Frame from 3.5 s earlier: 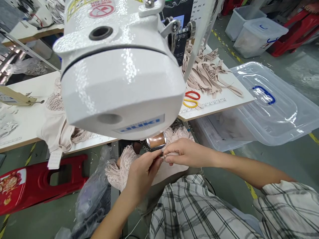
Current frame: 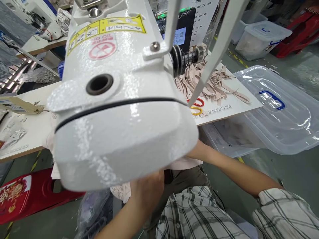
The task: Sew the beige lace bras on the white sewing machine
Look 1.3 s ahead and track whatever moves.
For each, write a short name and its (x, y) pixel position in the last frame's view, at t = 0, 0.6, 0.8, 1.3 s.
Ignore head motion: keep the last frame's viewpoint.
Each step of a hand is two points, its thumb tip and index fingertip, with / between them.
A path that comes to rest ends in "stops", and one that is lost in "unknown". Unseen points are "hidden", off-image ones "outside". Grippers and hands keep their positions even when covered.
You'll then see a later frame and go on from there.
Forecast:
beige lace bra: (177, 165) (168, 160) (168, 175) (141, 184)
left hand: (154, 162)/(158, 152) (150, 163)/(149, 159) (160, 182)/(163, 182) (125, 173)/(126, 177)
right hand: (167, 143)/(159, 138) (171, 145)/(171, 143) (172, 183)/(184, 189) (136, 169)/(139, 167)

